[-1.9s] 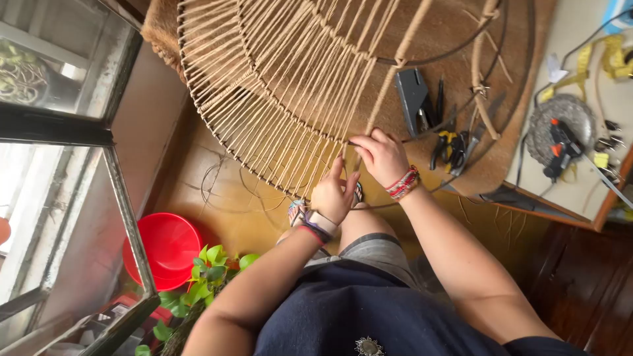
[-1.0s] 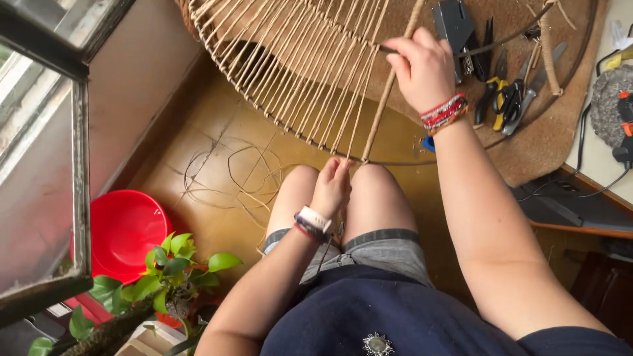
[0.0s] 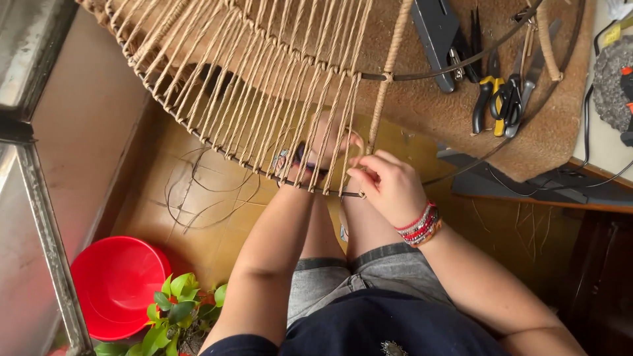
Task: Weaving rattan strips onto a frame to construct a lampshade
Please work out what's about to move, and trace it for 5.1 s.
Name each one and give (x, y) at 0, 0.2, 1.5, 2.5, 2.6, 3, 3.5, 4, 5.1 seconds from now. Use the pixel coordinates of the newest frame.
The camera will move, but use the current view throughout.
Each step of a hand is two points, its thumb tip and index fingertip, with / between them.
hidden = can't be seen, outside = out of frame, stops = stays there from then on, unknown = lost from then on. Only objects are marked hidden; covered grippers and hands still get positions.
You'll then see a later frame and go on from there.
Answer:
long tan rattan strip: (358, 143) (361, 145) (348, 195) (328, 206) (335, 210) (339, 215) (341, 217) (335, 217) (330, 213)
left hand: (357, 137)/(349, 130) (363, 149)/(353, 139) (342, 226)/(325, 232) (332, 238)/(316, 237) (341, 231)/(332, 249) (340, 229)/(338, 250) (334, 236)/(345, 253) (340, 236)/(337, 259) (335, 232)/(320, 235)
right hand: (354, 171)/(353, 164) (354, 166)/(353, 165) (386, 208)/(390, 198) (376, 231)/(369, 246) (357, 258)/(353, 257) (351, 262)/(357, 262) (367, 259)/(372, 260) (358, 253)/(352, 251) (377, 228)/(360, 240)

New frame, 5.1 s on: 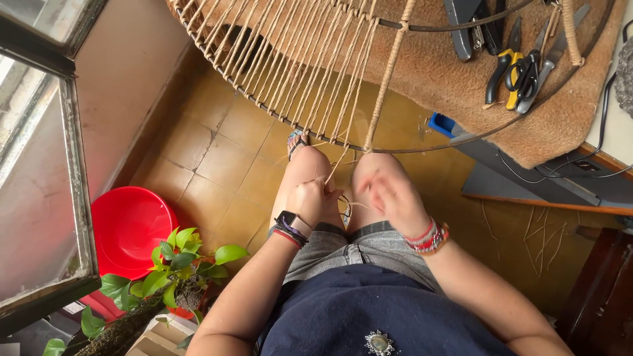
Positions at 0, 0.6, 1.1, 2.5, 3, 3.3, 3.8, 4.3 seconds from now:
long tan rattan strip: (337, 170) (345, 177) (342, 178) (375, 9) outside (389, 59) (373, 116) (378, 143)
left hand: (339, 195)/(325, 196) (338, 190)/(336, 209) (338, 196)/(331, 211) (381, 32)/(382, 5) outside (397, 117)/(387, 139) (376, 123)/(393, 125) (390, 125)/(407, 135)
right hand: (380, 180)/(362, 192) (377, 217)/(372, 216) (356, 213)/(353, 206) outside (424, 26)/(416, 40) (436, 41)/(417, 52) (380, 175)/(380, 188) (399, 202)/(402, 206)

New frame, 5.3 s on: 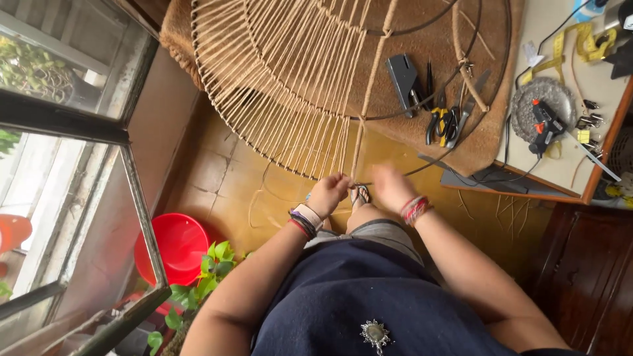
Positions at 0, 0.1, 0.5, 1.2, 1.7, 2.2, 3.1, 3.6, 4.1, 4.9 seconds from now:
long tan rattan strip: (353, 178) (376, 161) (369, 147) (364, 136) (349, 133) (348, 125) (356, 119) (358, 118) (366, 121) (351, 153)
left hand: (350, 181)/(353, 187) (358, 184)/(352, 186) (373, 164)/(370, 169) (376, 161)/(378, 165) (342, 147)/(341, 123) (346, 126)/(341, 119) (351, 116)/(348, 116) (354, 114)/(348, 115) (363, 131)/(371, 136) (353, 161)/(349, 175)
right hand: (373, 177)/(375, 184) (377, 132)/(385, 111) (338, 118)/(357, 93) (338, 115)/(353, 94) (363, 116)/(350, 104) (355, 123)/(346, 109) (360, 121)/(351, 107) (359, 120)/(351, 106) (379, 115)/(381, 108) (368, 139)/(353, 134)

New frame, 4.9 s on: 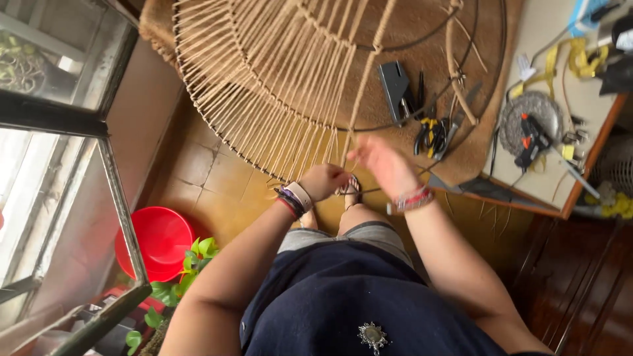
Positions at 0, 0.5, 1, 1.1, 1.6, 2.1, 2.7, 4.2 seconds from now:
long tan rattan strip: (348, 166) (337, 168) (332, 168) (339, 168) (329, 185) (334, 171) (333, 165) (322, 163)
left hand: (350, 173)/(345, 187) (336, 179)/(331, 187) (331, 183)/(319, 192) (337, 185)/(328, 196) (328, 163)/(333, 182) (332, 186)/(323, 198) (328, 182)/(324, 185) (319, 187)/(322, 164)
right hand: (366, 154)/(351, 148) (369, 154)/(350, 148) (372, 142)/(360, 133) (357, 151)/(354, 151) (356, 211)/(355, 222) (357, 142)/(341, 143) (358, 153)/(351, 167) (350, 130)/(357, 133)

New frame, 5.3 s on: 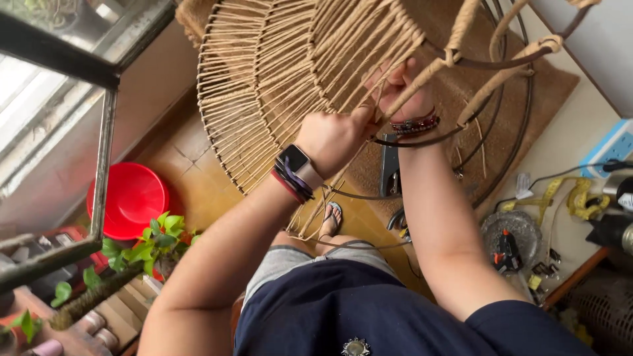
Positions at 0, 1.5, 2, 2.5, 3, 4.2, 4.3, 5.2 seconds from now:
long tan rattan strip: (374, 104) (332, 196) (321, 202) (328, 201) (339, 201) (352, 197) (348, 186) (321, 197)
left hand: (378, 124)/(359, 125) (321, 198)/(307, 198) (310, 201)/(300, 192) (311, 204)/(299, 195) (313, 205)/(304, 193) (312, 206)/(307, 198) (309, 207)/(306, 185) (296, 204)/(303, 169)
right hand: (413, 64)/(401, 80) (363, 174)/(342, 180) (357, 191)/(332, 196) (342, 202)/(324, 196) (341, 210)/(333, 186) (325, 225)/(319, 218) (342, 210)/(327, 190) (338, 227)/(318, 211)

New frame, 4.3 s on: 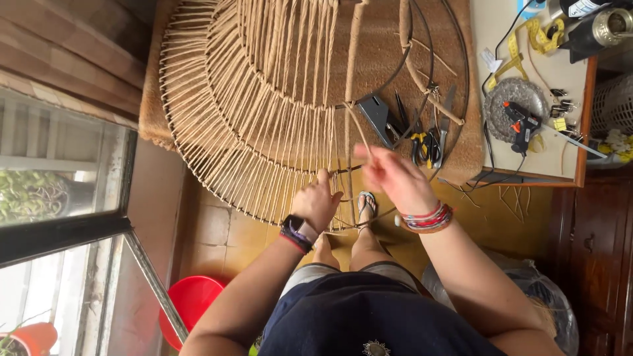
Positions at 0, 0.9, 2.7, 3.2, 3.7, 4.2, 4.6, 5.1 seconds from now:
long tan rattan strip: (364, 148) (350, 173) outside (382, 63) (342, 143) (339, 126) (323, 170) (344, 159)
left hand: (345, 194)/(330, 180) (334, 197)/(320, 166) outside (361, 124)/(356, 134) (335, 149)/(331, 139) (327, 147)/(323, 156) (327, 154)/(327, 148) (336, 154)/(339, 179)
right hand: (373, 167)/(350, 164) (379, 183)/(356, 185) outside/(324, 16) (345, 68)/(344, 68) (361, 184)/(363, 194) (377, 149)/(335, 104) (289, 123)/(309, 71) (366, 214)/(368, 218)

